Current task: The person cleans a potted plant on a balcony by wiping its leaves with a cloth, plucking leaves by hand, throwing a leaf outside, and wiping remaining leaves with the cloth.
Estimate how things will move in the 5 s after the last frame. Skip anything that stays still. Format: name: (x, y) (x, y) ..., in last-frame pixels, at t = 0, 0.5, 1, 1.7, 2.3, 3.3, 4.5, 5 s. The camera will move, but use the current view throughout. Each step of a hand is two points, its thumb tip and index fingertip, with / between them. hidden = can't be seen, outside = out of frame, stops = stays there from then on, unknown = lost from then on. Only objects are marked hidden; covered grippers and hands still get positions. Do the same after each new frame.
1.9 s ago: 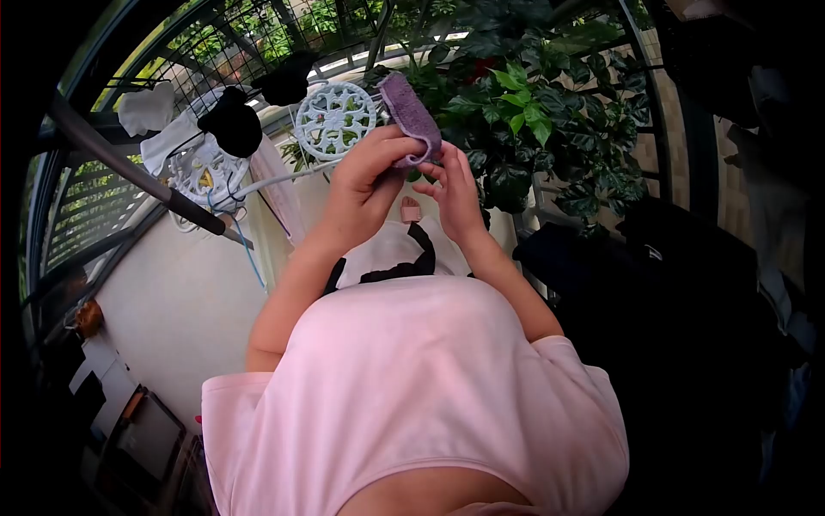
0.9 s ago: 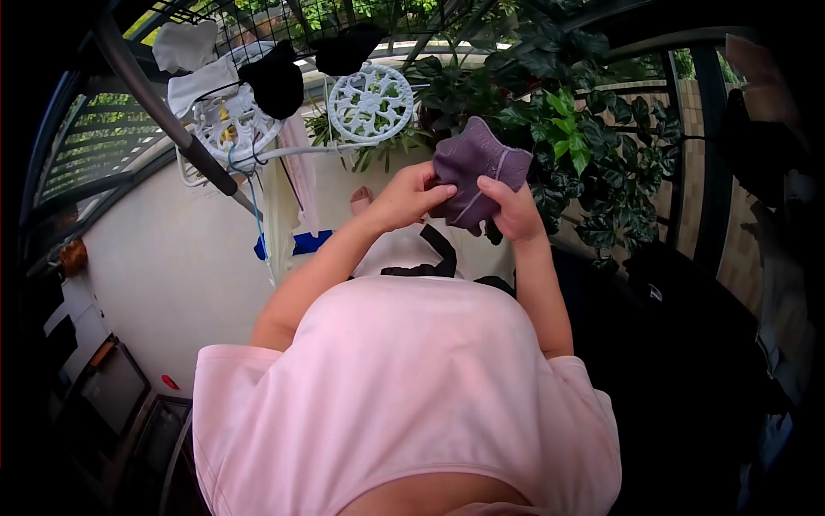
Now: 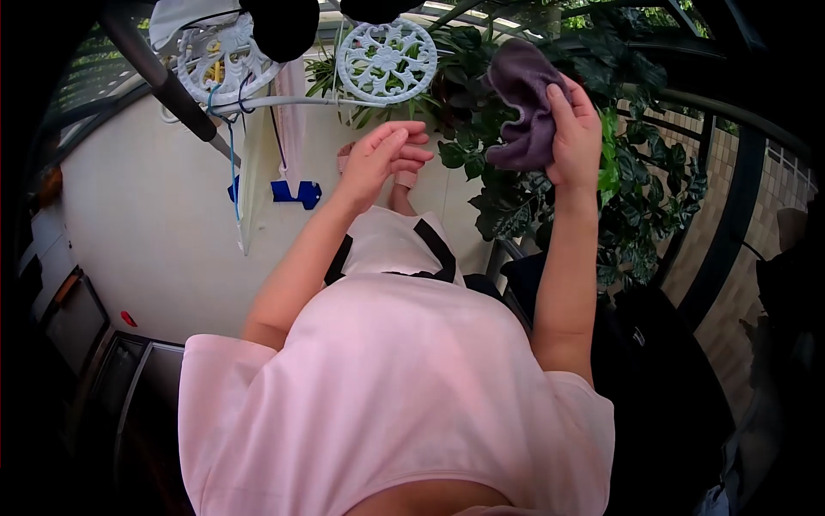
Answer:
purple cloth: (523, 106) (533, 39) (510, 165) (525, 87) (526, 147) (511, 160) (542, 141) (504, 160)
left hand: (402, 132)/(421, 127) (435, 110)/(440, 109) (446, 143)/(461, 152) (526, 217)/(529, 192) (501, 223)/(515, 195) (490, 225)/(503, 201) (445, 174)/(465, 155) (431, 163)/(450, 149)
right hand: (553, 86)/(546, 70) (540, 38)/(539, 30) (541, 185)/(519, 181) (545, 107)/(531, 99) (540, 145)/(539, 140) (516, 168)/(523, 153) (558, 141)/(559, 136) (522, 150)/(522, 138)

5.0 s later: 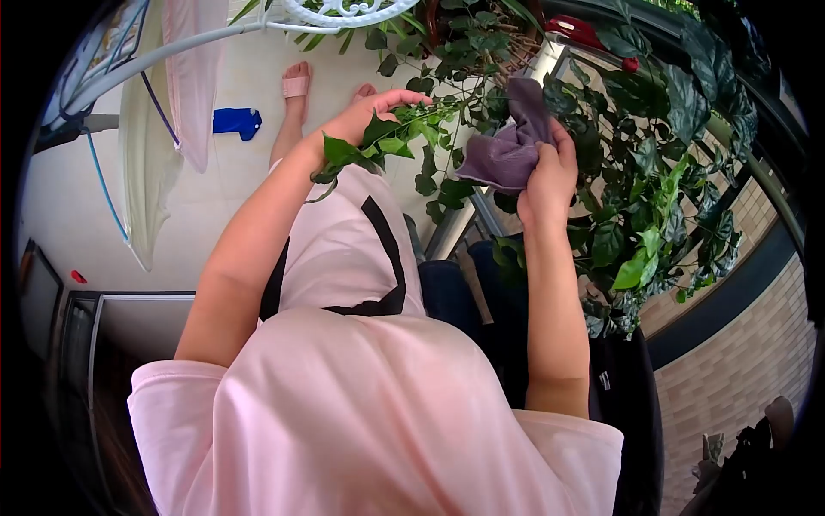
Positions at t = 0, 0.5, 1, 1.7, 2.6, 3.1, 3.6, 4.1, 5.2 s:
purple cloth: (508, 144) (478, 128) (487, 106) (483, 125) (483, 119) (472, 142) (474, 134) (476, 148) (528, 163)
left hand: (395, 124)/(427, 105) (404, 117)/(422, 102) (398, 99)/(429, 104) (407, 99)/(438, 97) (422, 124)/(445, 112) (422, 120)/(445, 110) (426, 121)/(447, 111) (421, 117)/(444, 106) (403, 107)/(418, 94)
right hand: (540, 141)/(542, 120) (470, 130)/(484, 120) (457, 113)/(474, 109) (494, 120)/(498, 120) (472, 113)/(483, 111) (481, 133)/(494, 127) (474, 118)/(481, 112) (491, 140)/(508, 127) (552, 189)/(561, 168)

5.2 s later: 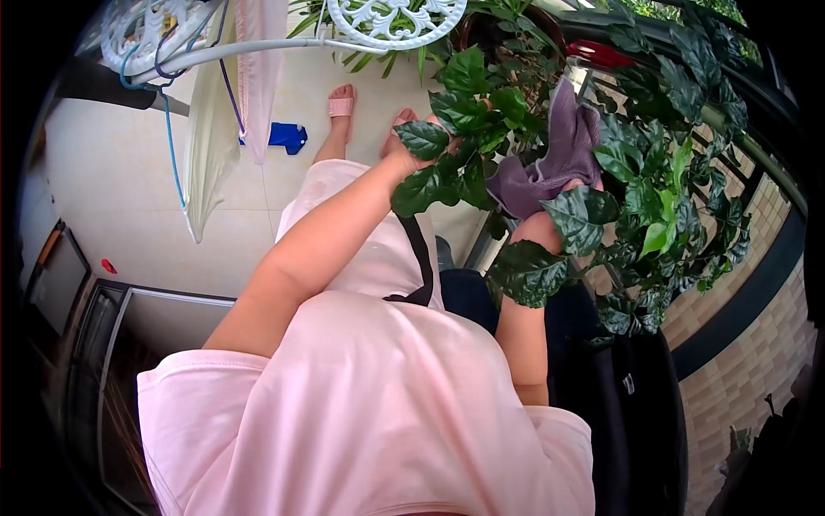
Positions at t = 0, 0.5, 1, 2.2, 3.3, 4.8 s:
purple cloth: (552, 157) (511, 113) (546, 145) (586, 167) (544, 121) (505, 141)
left hand: (444, 121)/(457, 111) (485, 131)/(499, 119) (462, 129)/(476, 109) (494, 133)/(516, 131) (487, 234)/(511, 201) (423, 204)/(453, 179)
right hand: (573, 177)/(580, 162) (509, 120)/(524, 112) (576, 151)/(587, 153) (629, 180)/(639, 168) (557, 131)/(568, 111) (503, 148)/(524, 122)

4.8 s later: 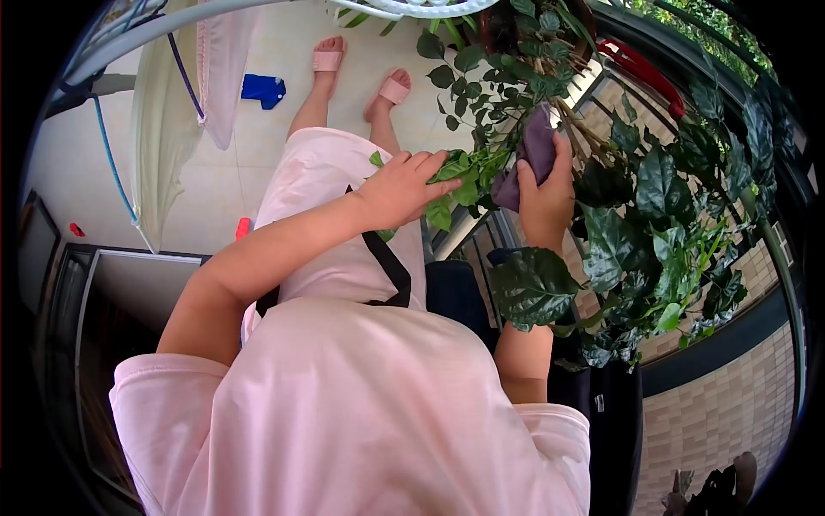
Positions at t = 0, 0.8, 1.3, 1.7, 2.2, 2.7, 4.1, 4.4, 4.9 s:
purple cloth: (531, 152) (502, 140) (497, 157) (479, 172) (502, 195) (542, 209) (552, 192) (565, 161) (535, 154)
left hand: (420, 203)/(460, 181) (476, 109)/(475, 100) (510, 78)/(490, 112) (516, 159)/(514, 132) (496, 175)/(510, 149) (492, 174)/(511, 156) (507, 183)/(525, 146) (523, 179)/(528, 138) (517, 189)/(529, 162)
right hand: (527, 161)/(557, 135) (488, 172)/(508, 136) (480, 188)/(501, 157) (480, 189)/(492, 162) (506, 215)/(505, 200) (568, 231)/(573, 214) (570, 199)/(577, 186) (573, 185)/(585, 169) (543, 158)/(547, 150)

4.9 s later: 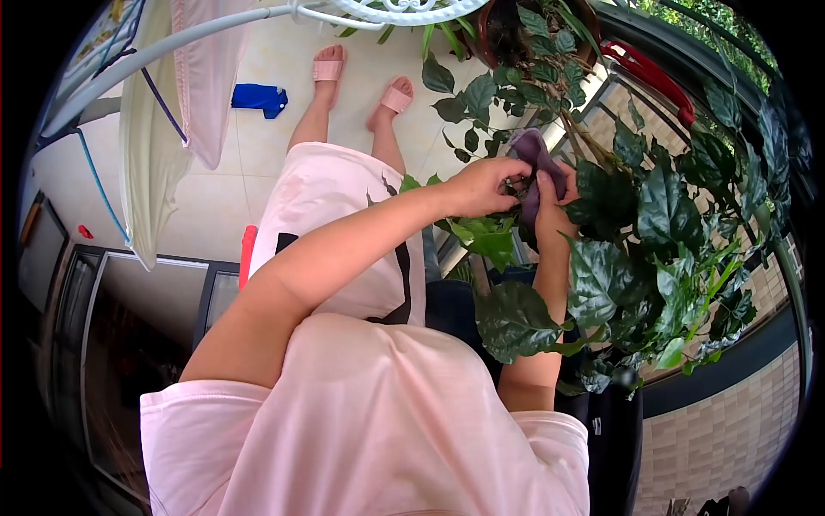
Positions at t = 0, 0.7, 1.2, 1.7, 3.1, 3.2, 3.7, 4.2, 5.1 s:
purple cloth: (534, 168) (554, 186) (529, 166) (546, 184) (546, 183) (548, 185) (550, 184) stops
small dark green leaves: hidden hidden hidden hidden hidden hidden (395, 140) (421, 162) (458, 195)
left hand: (514, 205)/(527, 177) (507, 202)/(515, 172) (509, 198)/(514, 167) (500, 175)/(507, 163) (521, 168)/(521, 162) (487, 144)/(486, 139) (452, 109)/(444, 116) (496, 253)/(505, 235) (495, 158)/(480, 169)
right hand: (542, 172)/(547, 163) (559, 186)/(576, 176) (524, 180)/(544, 163) (531, 189)/(553, 187) (533, 194)/(555, 186) (538, 194)/(559, 189) (536, 198)/(563, 188) (529, 192)/(558, 174) (538, 198)/(556, 166)

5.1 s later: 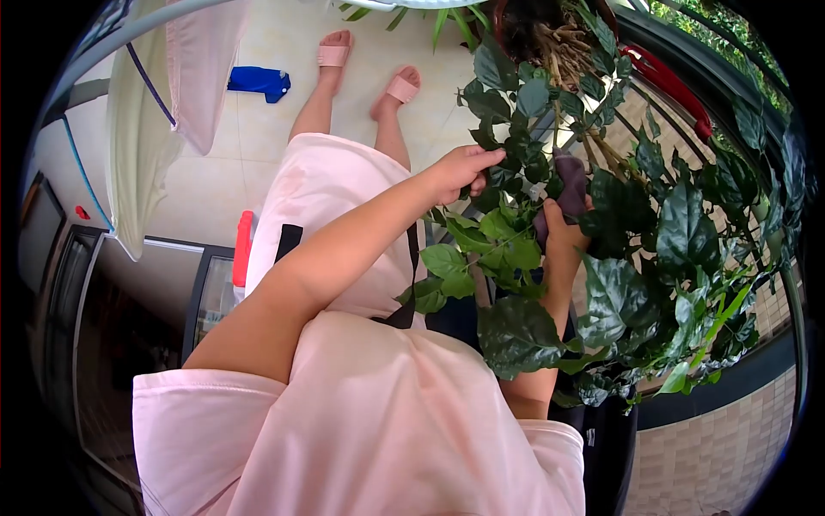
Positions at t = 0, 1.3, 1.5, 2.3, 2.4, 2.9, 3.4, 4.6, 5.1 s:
purple cloth: (567, 188) (576, 170) (578, 165) (575, 172) (576, 171) (571, 170) (572, 169) (571, 166) (563, 164)
small dark green leaves: (464, 192) hidden hidden (505, 173) (497, 162) (472, 133) hidden hidden (292, 189)
left hand: (505, 156)/(489, 166) (514, 255)/(541, 217) (529, 183)/(530, 205) (520, 183)/(515, 185) (506, 174)/(504, 173) (489, 148)/(484, 141) (491, 177)/(489, 156) (506, 162)/(504, 152) outside/(497, 4)
right hand: (548, 201)/(569, 169) (550, 184)/(566, 166) (553, 182)/(567, 165) (553, 194)/(564, 184) (554, 194)/(566, 183) (555, 190)/(591, 176) (554, 202)/(563, 188) (551, 206)/(552, 185) (554, 195)/(562, 180)

